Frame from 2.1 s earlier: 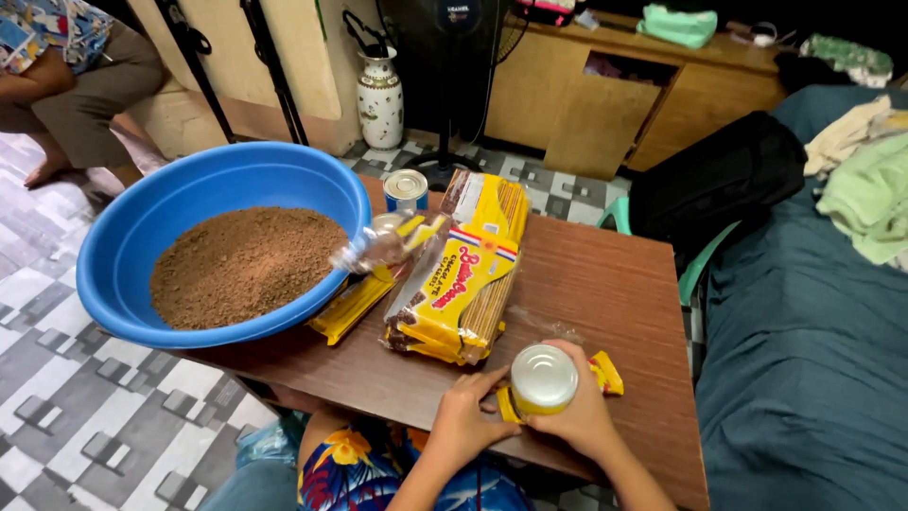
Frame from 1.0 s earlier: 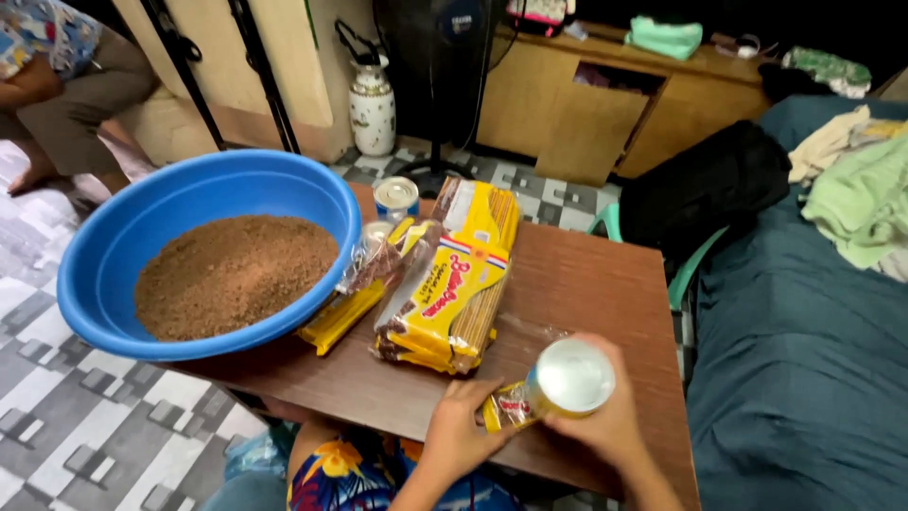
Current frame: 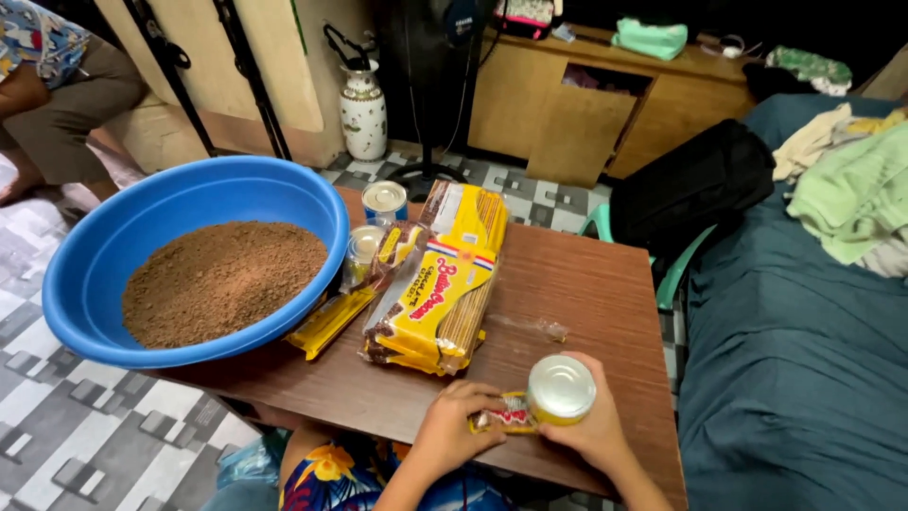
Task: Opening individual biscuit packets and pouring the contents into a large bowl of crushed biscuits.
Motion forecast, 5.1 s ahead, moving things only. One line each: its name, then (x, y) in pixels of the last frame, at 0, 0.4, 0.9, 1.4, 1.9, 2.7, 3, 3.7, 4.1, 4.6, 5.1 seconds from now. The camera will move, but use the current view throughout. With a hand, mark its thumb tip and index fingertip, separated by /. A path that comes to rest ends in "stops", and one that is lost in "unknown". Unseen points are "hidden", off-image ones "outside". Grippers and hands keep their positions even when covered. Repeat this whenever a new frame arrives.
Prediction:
tin can with yellow and blue label: (559, 392) (580, 388) (623, 399) (613, 393) (605, 387) (630, 379) (602, 387) (566, 390) (559, 396) (547, 398) (538, 396)
small yellow biscuit packet: (519, 412) (523, 414) (529, 411) (533, 413) (531, 411) (530, 411) (528, 409) (524, 415) (520, 415) (514, 420) (540, 417)
left hand: (507, 437)/(506, 408) (505, 441)/(505, 411) (512, 436)/(506, 394) (511, 439)/(507, 398) (508, 438)/(505, 398) (501, 433)/(503, 389) (503, 434)/(505, 388) (508, 444)/(503, 388) (503, 439)/(496, 380) stops
right hand: (537, 425)/(566, 358) (550, 414)/(590, 350) (589, 429)/(642, 359) (587, 427)/(624, 356) (584, 421)/(613, 353) (607, 415)/(634, 338) (585, 423)/(603, 346) (549, 424)/(568, 349) (540, 434)/(562, 356) (527, 436)/(551, 359) (519, 433)/(541, 358)

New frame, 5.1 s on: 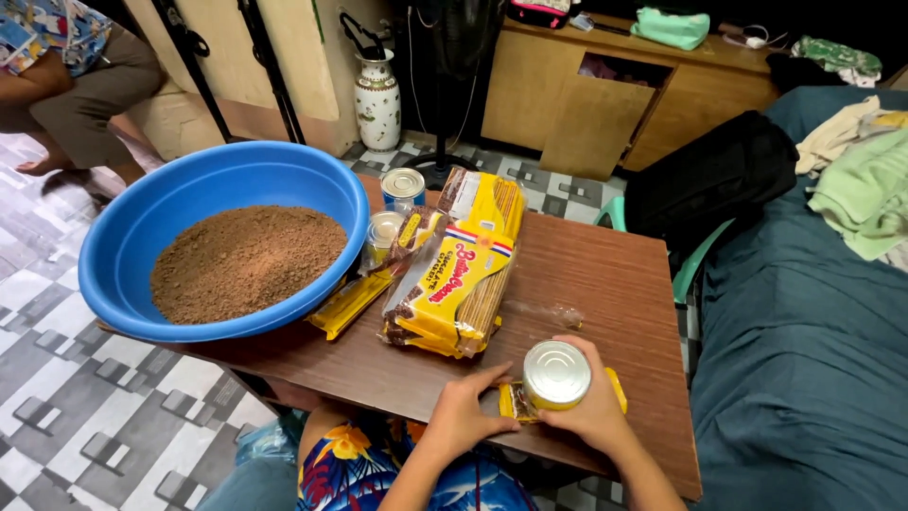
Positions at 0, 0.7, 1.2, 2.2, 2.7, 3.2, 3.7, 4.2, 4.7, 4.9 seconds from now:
tin can with yellow and blue label: (555, 378) (549, 381) (566, 376) (554, 387) (560, 378) (587, 379) (610, 380) (601, 373) (637, 379) (613, 380)
left hand: (520, 432)/(511, 361) (522, 430)/(509, 360) (517, 431)/(515, 358) (488, 380)/(493, 335) (527, 426)/(515, 353) (542, 417)/(534, 376) stops
right hand: (536, 413)/(558, 341) (527, 413)/(558, 346) (540, 410)/(584, 336) (527, 416)/(571, 351) (537, 409)/(569, 344) (560, 409)/(604, 341) (579, 408)/(627, 343) (578, 405)/(611, 341) (605, 407)/(654, 343) (593, 409)/(622, 345)

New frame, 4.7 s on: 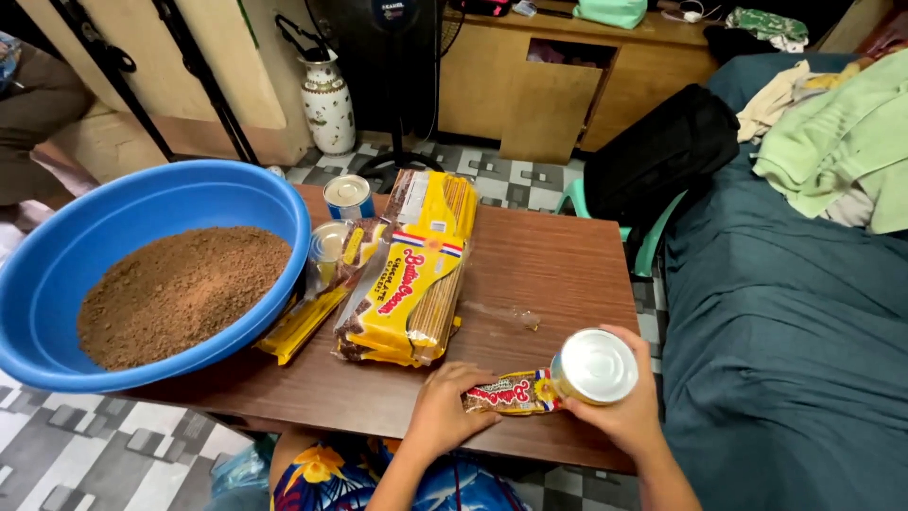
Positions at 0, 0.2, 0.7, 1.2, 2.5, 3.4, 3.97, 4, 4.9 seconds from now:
tin can with yellow and blue label: (593, 369) (572, 372) (606, 361) (587, 368) (580, 371) (563, 362) (545, 368) (546, 371) (530, 365)
left hand: (498, 419)/(496, 378) (501, 419)/(500, 378) (496, 419)/(497, 378) (501, 421)/(500, 379) (501, 419)/(497, 377) (492, 410)/(486, 349) stops
right hand: (565, 401)/(607, 331) (555, 403)/(577, 336) (575, 388)/(627, 325) (566, 402)/(596, 335) (567, 407)/(580, 338) (552, 396)/(565, 325) (531, 403)/(547, 335) (530, 404)/(548, 336) (512, 400)/(534, 330)

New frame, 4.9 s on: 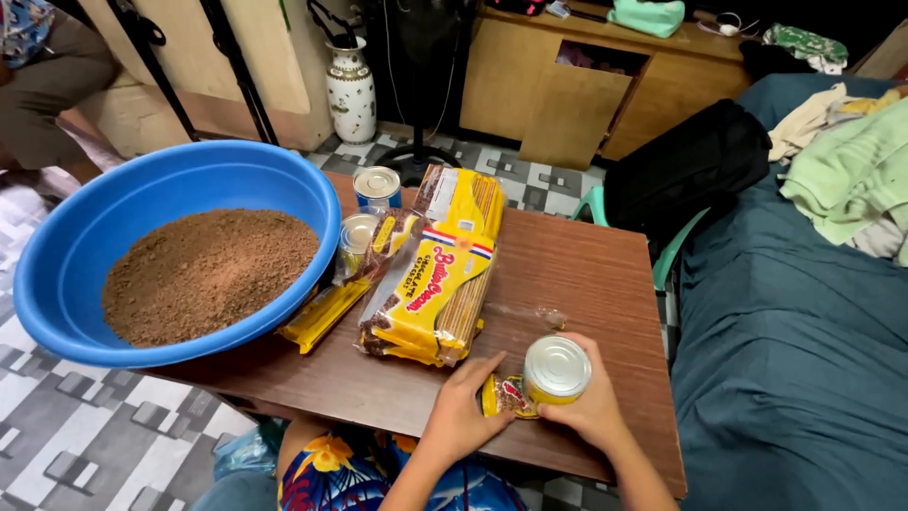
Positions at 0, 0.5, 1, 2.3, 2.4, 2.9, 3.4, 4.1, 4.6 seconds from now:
tin can with yellow and blue label: (555, 373) (601, 373) (548, 379) (598, 377) (629, 378) (613, 380) (577, 382) (639, 382) (582, 364)
small yellow biscuit packet: (524, 397) (536, 389) (527, 394) (543, 393) (544, 390) (551, 397) (535, 400) (520, 384) (522, 388)
left hand: (515, 415)/(504, 352) (507, 409)/(500, 350) (509, 408)/(507, 353) (510, 412)/(509, 382) (509, 412)/(509, 381) (525, 427)/(527, 388) (512, 388)/(489, 405) (500, 390)/(495, 369) (501, 388)/(494, 376)
right hand: (534, 408)/(560, 339) (575, 408)/(617, 335) (532, 409)/(557, 344) (574, 408)/(613, 346) (600, 411)/(649, 345) (595, 410)/(629, 347) (558, 416)/(581, 346) (607, 417)/(665, 338) (554, 395)/(591, 335)

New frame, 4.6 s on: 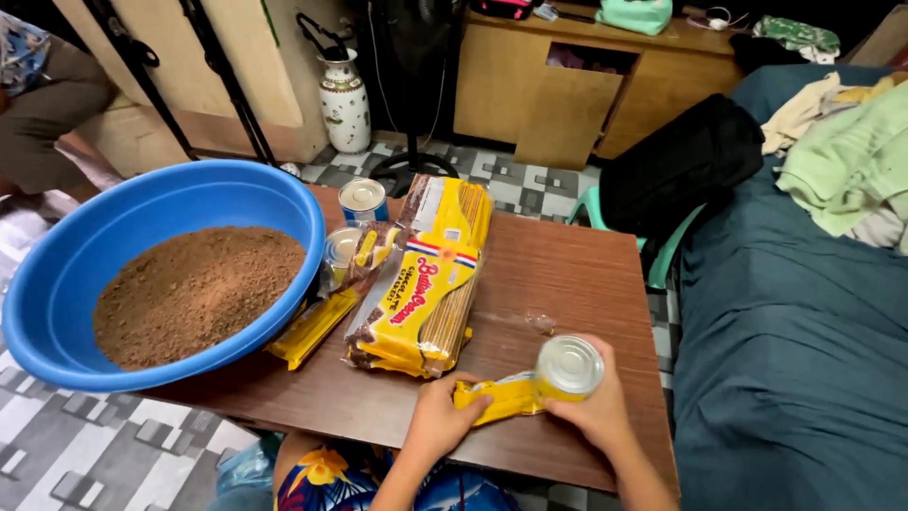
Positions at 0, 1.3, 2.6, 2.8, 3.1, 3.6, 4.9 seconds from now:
tin can with yellow and blue label: (567, 370) (555, 371) (539, 385) (537, 388) (532, 386) (523, 394) (522, 386)
small yellow biscuit packet: (509, 396) (514, 402) (535, 401) (537, 402) stops
left hand: (488, 397)/(481, 385) (473, 392)/(477, 388) (490, 421)/(491, 390) (491, 422)/(491, 380) (498, 432)/(486, 374) stops
right hand: (541, 402)/(576, 340) (533, 408)/(564, 330) (523, 418)/(548, 348) (511, 417)/(553, 351) (509, 418)/(545, 347) (509, 428)/(533, 356) (508, 419)/(530, 349)

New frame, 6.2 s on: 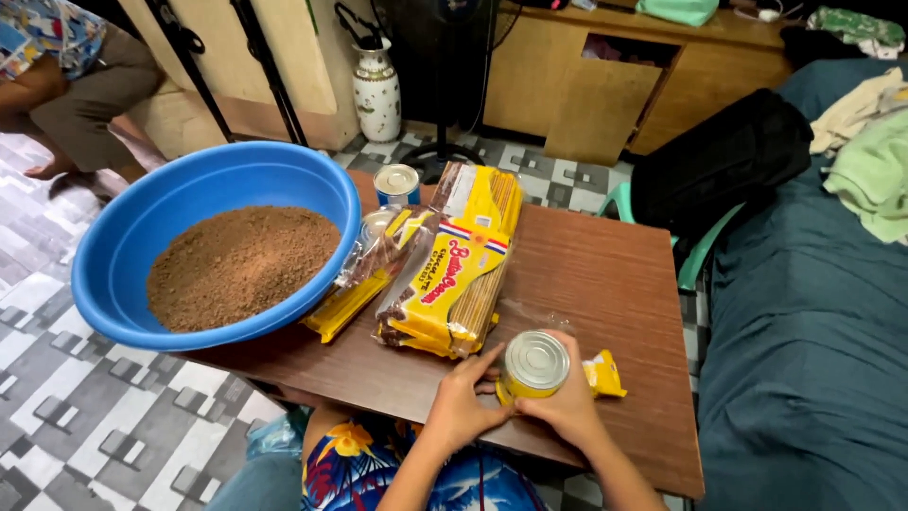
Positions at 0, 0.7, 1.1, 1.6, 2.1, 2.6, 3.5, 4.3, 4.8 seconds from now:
tin can with yellow and blue label: (532, 369) (566, 371) (561, 375) (570, 376) (596, 367) (609, 368) (599, 371) (610, 375) (639, 376)
small yellow biscuit packet: (563, 383) (531, 388) (531, 390) (531, 391) (541, 391) (543, 392) (546, 395) (552, 392) (562, 392)
left hand: (522, 406)/(504, 343) (524, 418)/(508, 351) (528, 423)/(513, 358) (527, 413)/(517, 367) (527, 417)/(521, 371) (529, 416)/(522, 382) (530, 421)/(525, 386) (553, 408)/(554, 385) (554, 410)/(552, 385)
right hand: (518, 401)/(544, 336) (542, 405)/(570, 338) (543, 406)/(569, 341) (552, 406)/(576, 340) (571, 398)/(615, 331) (582, 399)/(624, 328) (580, 401)/(615, 339) (590, 405)/(625, 342) (608, 405)/(663, 343)

